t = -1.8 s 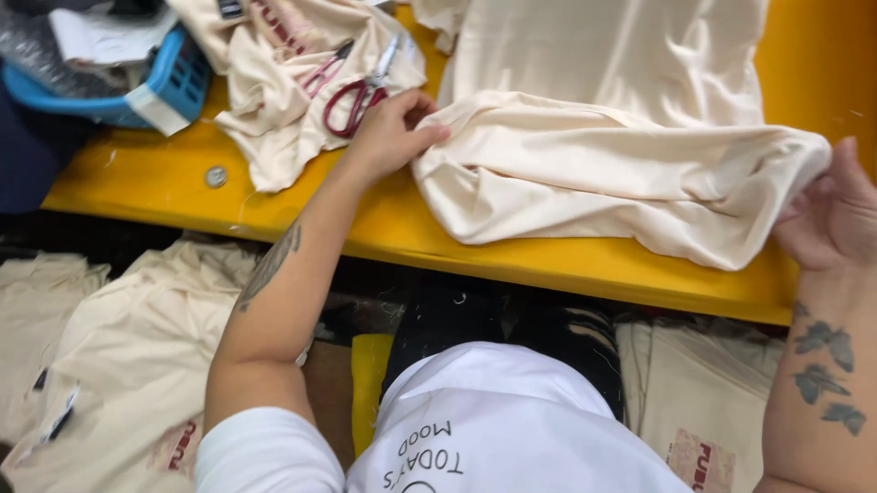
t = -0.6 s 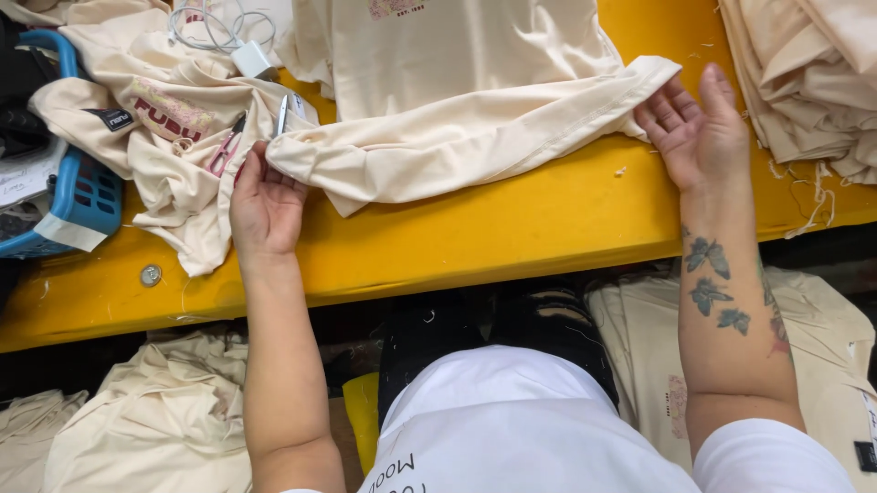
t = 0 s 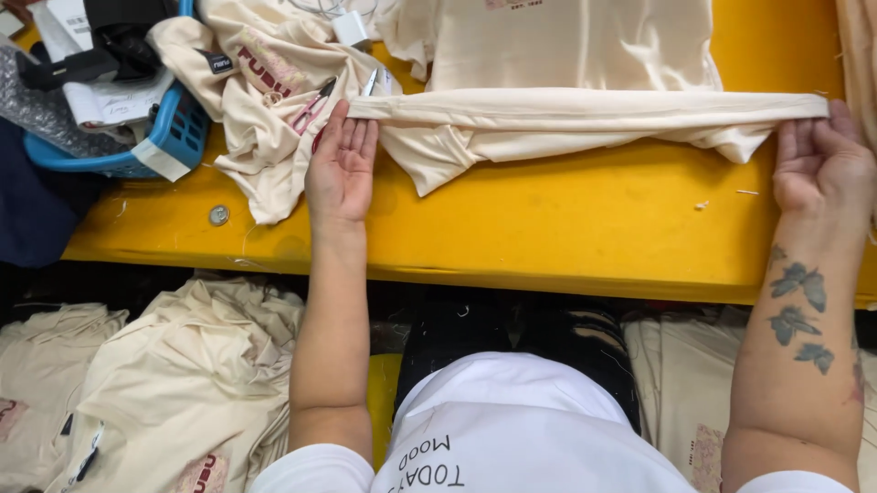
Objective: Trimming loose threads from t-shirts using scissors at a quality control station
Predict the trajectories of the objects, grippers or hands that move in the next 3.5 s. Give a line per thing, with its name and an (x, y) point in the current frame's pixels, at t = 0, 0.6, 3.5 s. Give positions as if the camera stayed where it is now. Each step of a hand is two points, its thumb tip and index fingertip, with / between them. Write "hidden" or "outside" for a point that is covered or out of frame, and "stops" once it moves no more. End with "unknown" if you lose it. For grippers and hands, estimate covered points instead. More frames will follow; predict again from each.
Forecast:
cream FUBU t-shirt: (575, 89) (571, 87) (586, 302)
left hand: (336, 123)/(342, 101) (336, 131)/(345, 107) (237, 400)/(251, 358)
right hand: (813, 124)/(838, 96) (853, 113)/(838, 104) outside

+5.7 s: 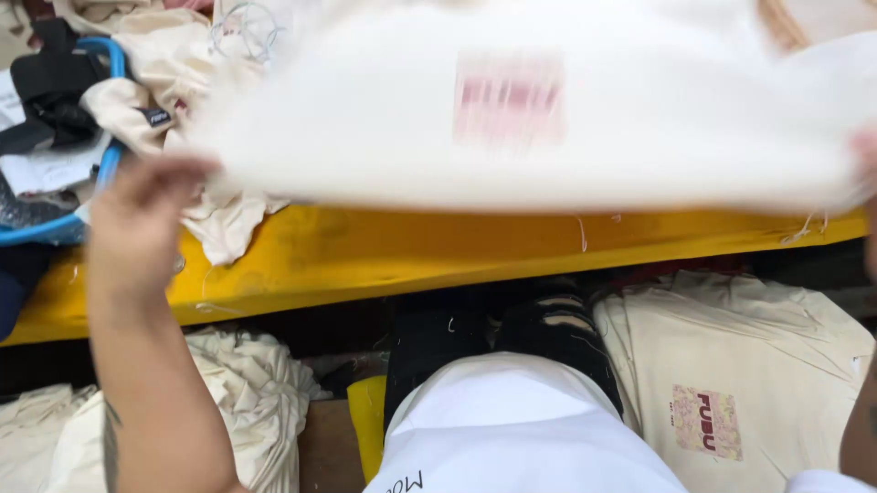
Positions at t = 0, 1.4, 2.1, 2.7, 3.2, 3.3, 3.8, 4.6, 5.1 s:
cream FUBU t-shirt: (528, 116) (491, 193) (512, 188) (500, 191) (487, 186) (484, 187) (485, 195) (526, 189) (525, 192)
pink thread snips with black blades: (250, 152) (250, 152) (250, 152) (250, 152) (250, 152) (250, 152) (255, 140) (515, 141) (511, 145)
left hand: (195, 180)/(202, 164) (416, 82)/(421, 61) (560, 84)/(558, 89) (538, 69)/(535, 69) (178, 205)/(179, 203) (165, 228)/(166, 227) (250, 157)/(244, 144) (539, 151)/(541, 151) (535, 155)/(537, 154)
right hand: (812, 182)/(816, 173) (571, 89)/(568, 95) (583, 77)/(576, 103) (582, 74)/(570, 99) (577, 105)/(581, 116) (581, 110)/(582, 121) (580, 139)/(587, 113) (562, 141)/(567, 116) (555, 148)/(564, 108)

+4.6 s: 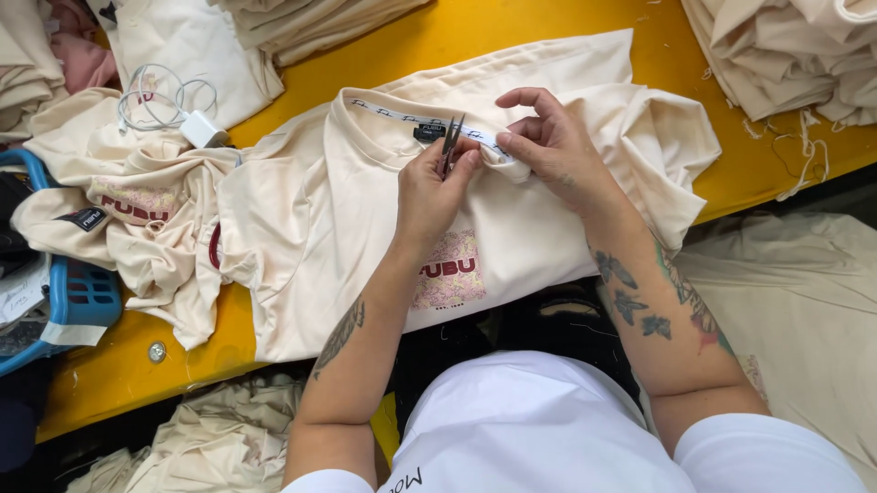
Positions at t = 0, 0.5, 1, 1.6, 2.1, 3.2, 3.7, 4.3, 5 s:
pink thread snips with black blades: (448, 148) (445, 154) (445, 152) (452, 146) (477, 156) (471, 157) (476, 157) (474, 156) (467, 156)
left hand: (476, 155)/(478, 153) (473, 160)/(475, 158) (470, 158)/(470, 155) (471, 160)/(459, 137) (484, 166)/(476, 138) (479, 168)/(478, 135) (482, 168)/(478, 135) (478, 165)/(476, 134) (472, 165)/(471, 136)
right hand: (498, 138)/(499, 106) (492, 148)/(493, 99) (486, 155)/(491, 103) (501, 137)/(513, 101) (506, 141)/(516, 104) (506, 145)/(510, 106) (507, 146)/(509, 108) (503, 148)/(504, 114) (495, 150)/(489, 130)

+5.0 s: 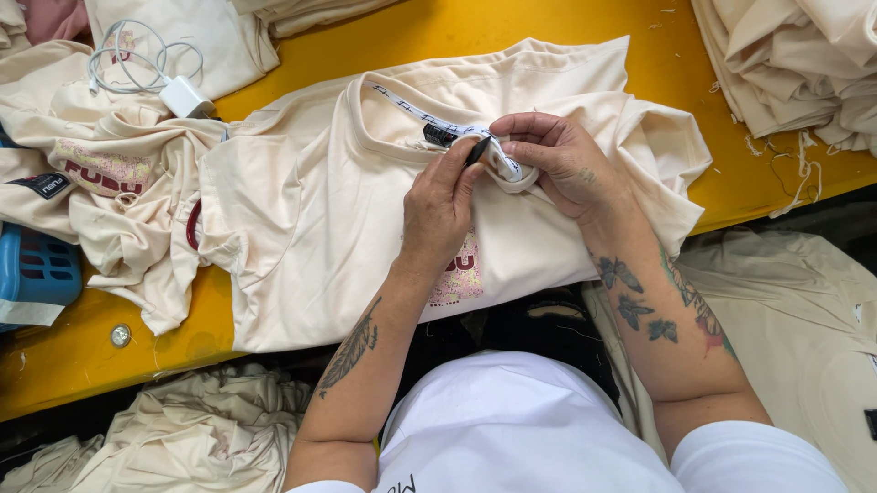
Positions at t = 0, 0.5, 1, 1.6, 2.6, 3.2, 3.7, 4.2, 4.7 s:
pink thread snips with black blades: (474, 155) (479, 160) (451, 183) (459, 180) (486, 153) (483, 152) (462, 173) (434, 153) (442, 161)
left hand: (478, 164)/(479, 135) (480, 168)/(480, 142) (478, 162)/(477, 152) (475, 159)/(476, 152) (487, 168)/(485, 132) (481, 160)/(485, 127) (485, 177)/(467, 152) (466, 150)/(462, 152) (465, 153)/(461, 151)
right hand: (499, 151)/(494, 129) (500, 143)/(494, 128) (492, 154)/(497, 133) (485, 153)/(499, 128) (506, 134)/(522, 113) (505, 133)/(520, 114) (504, 136)/(514, 112) (493, 141)/(512, 116) (481, 158)/(495, 114)

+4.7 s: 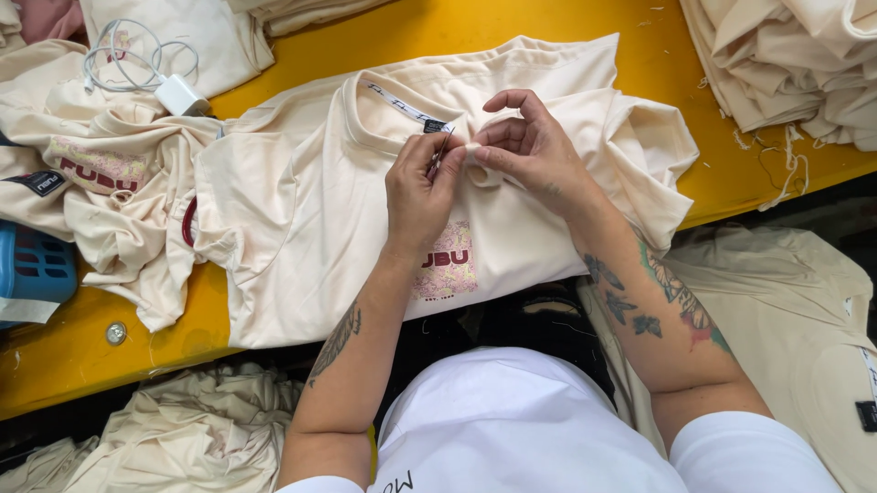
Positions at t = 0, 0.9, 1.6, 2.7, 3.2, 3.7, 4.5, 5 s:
cream FUBU t-shirt: (459, 199) (461, 202) (465, 201) (440, 187) (422, 193) (433, 198) (443, 186) (447, 188)
pink thread snips with black blades: (438, 159) (434, 165) (452, 173) (263, 102) (270, 100) (292, 141) (292, 167) (301, 174)
left hand: (461, 151)/(457, 149) (449, 168)/(439, 162) (452, 181)/(447, 168) (295, 95)/(295, 99) (300, 98)/(302, 101) (320, 118)/(308, 118) (317, 153)/(317, 146) (313, 162)/(314, 156)
right hand: (477, 156)/(490, 113) (474, 157)/(489, 121) (476, 159)/(491, 115) (540, 48)/(535, 30) (329, 113)/(339, 87) (348, 104)/(354, 115) (325, 127)/(333, 131) (323, 137)/(330, 142)

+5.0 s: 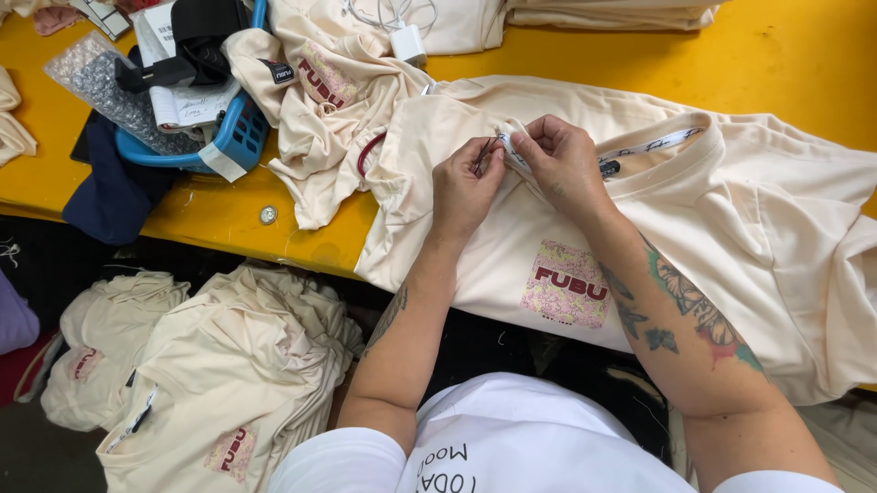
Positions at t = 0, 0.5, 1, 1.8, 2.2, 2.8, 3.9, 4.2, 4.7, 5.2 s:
cream FUBU t-shirt: (603, 226) (603, 225) (601, 226) (592, 224) (574, 240) (577, 247) (571, 249) (572, 243) (594, 251) (602, 253)
pink thread snips with black blades: (482, 156) (477, 153) (484, 154) (342, 179) (363, 205) (328, 232) (432, 242) (362, 149) (393, 164) (393, 164)
red-handled scissors: (370, 152) (370, 152) (370, 152) (370, 152) (370, 152) (370, 152) (370, 152) (370, 152) (395, 139) (345, 111)
left hand: (499, 151)/(502, 146) (493, 157)/(497, 154) (505, 149)/(504, 146) (357, 160)/(355, 156) (378, 203)/(376, 195) (367, 220)/(374, 200) (459, 240)/(443, 236) (374, 150)/(345, 113) (380, 148)/(369, 140) (323, 102)/(324, 101)
right hand: (515, 133)/(516, 139) (515, 130)/(517, 137) (515, 130)/(518, 140) (576, 90)/(582, 77) (407, 202)/(409, 168) (409, 251)/(416, 242) (468, 214)/(497, 189) (467, 223)/(496, 198) (473, 231)/(501, 204) (471, 231)/(498, 208)

